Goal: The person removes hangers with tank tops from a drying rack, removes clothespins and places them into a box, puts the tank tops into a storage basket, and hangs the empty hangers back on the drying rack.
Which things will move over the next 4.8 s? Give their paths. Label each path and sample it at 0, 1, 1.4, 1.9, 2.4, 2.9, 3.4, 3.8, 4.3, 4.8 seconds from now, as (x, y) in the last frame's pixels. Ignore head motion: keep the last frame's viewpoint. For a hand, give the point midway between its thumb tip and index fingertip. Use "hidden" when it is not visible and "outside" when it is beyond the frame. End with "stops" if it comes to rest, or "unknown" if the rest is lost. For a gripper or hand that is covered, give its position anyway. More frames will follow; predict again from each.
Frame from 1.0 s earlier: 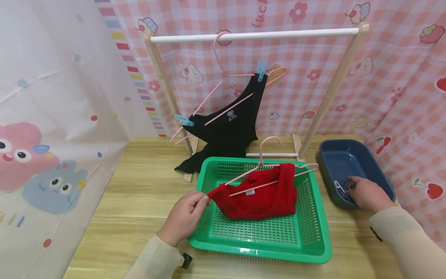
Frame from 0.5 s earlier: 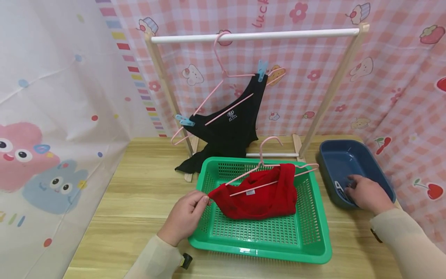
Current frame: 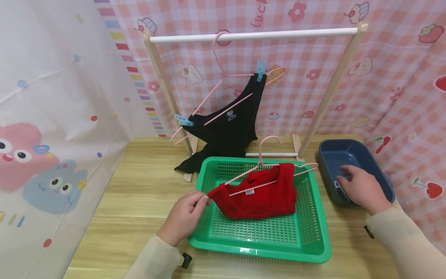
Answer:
right hand: (331, 171) (317, 170) (316, 172) (315, 173) stops

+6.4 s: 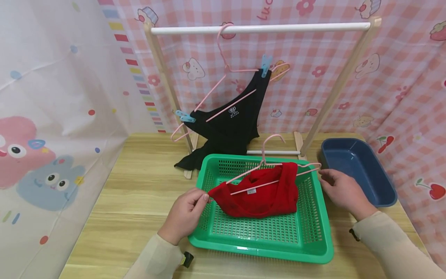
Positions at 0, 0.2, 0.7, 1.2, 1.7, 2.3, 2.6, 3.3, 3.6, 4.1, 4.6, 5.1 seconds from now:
pink hanger: (264, 171) (265, 172) (266, 176) (269, 178) (268, 178) (262, 177) (257, 176) (245, 173) (245, 172) (253, 174) (269, 179) (273, 179)
left hand: (210, 196) (210, 197) (209, 199) (210, 201) (209, 202) (205, 198) (200, 196) (186, 196) (187, 195) (195, 196) (204, 203) (207, 205)
right hand: (313, 174) (312, 173) (309, 169) (291, 172) (293, 171) (303, 170) (307, 168) (307, 172) (306, 171) (304, 166) (284, 174) (279, 176)

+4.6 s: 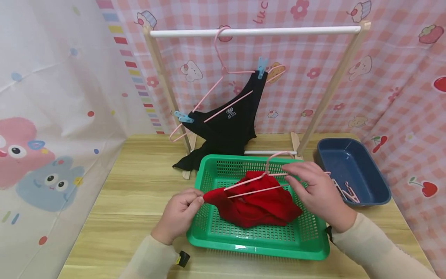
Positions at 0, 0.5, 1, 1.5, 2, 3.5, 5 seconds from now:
pink hanger: (266, 177) (270, 178) (273, 179) (273, 181) (276, 183) (278, 174) (289, 85)
left hand: (202, 202) (205, 204) (210, 206) (223, 195) (219, 200) (221, 202) (219, 198)
right hand: (280, 173) (276, 175) (269, 177) (270, 180) (273, 180) (280, 156) (287, 74)

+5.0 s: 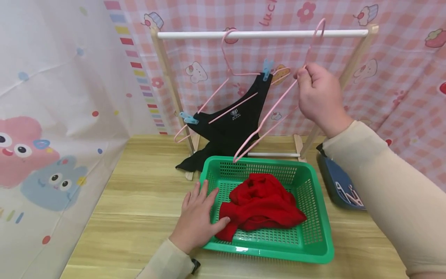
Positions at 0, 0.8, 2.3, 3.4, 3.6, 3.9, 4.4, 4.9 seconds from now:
right hand: (293, 76) (301, 74) (255, 114) (248, 87) (256, 84) (265, 87) (266, 83) (268, 86)

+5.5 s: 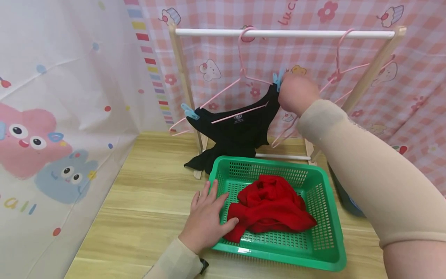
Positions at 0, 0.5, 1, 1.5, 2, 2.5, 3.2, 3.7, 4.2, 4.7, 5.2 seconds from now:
black tank top: (237, 132) (234, 131) (230, 132) (218, 137) (203, 147) (187, 165) (187, 167) (198, 167) (221, 170) (235, 173) (243, 176)
pink hanger: (242, 88) (237, 88) (231, 86) (215, 97) (199, 108) (185, 129) (184, 142) (195, 149) (232, 160) (266, 174) (277, 183)
blue clothespin: (190, 112) (182, 107) (173, 108) (149, 123) (120, 132) (102, 153) (101, 143) (138, 139) (170, 150) (200, 163) (212, 175)
blue clothespin: (278, 81) (276, 84) (273, 80) (261, 83) (245, 100) (234, 120) (236, 145) (250, 158) (281, 172) (310, 186) (322, 191)
right hand: (282, 93) (278, 98) (274, 94) (261, 98) (249, 115) (239, 135) (240, 156) (247, 165) (277, 183) (299, 192) (311, 197)

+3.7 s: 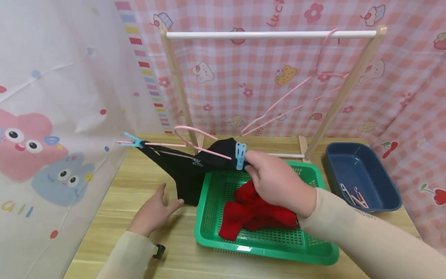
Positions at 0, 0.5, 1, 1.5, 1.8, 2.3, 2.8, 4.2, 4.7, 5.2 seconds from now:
black tank top: (193, 167) (216, 169) (230, 172) (238, 175) (241, 177) (242, 177) (242, 178) (250, 182) stops
pink hanger: (188, 150) (224, 159) (258, 172) (270, 180) (275, 186) (278, 188) (286, 187) (295, 183) (296, 182) (304, 180)
blue clothespin: (132, 141) (164, 151) (195, 164) (207, 175) (213, 179) (216, 182) (219, 182) (231, 175) stops
blue clothespin: (240, 156) (271, 169) (300, 182) (312, 187) (316, 192) (317, 195) (323, 195) (334, 190) (335, 191) (338, 189)
left hand: (175, 189) (188, 188) (194, 188) (196, 177) (196, 172) (201, 166) (204, 159) (213, 164) (214, 159) (221, 157)
right hand: (240, 163) (269, 181) (291, 189) (304, 193) (308, 197) (309, 201) (315, 200) (326, 198) (326, 198) (330, 198)

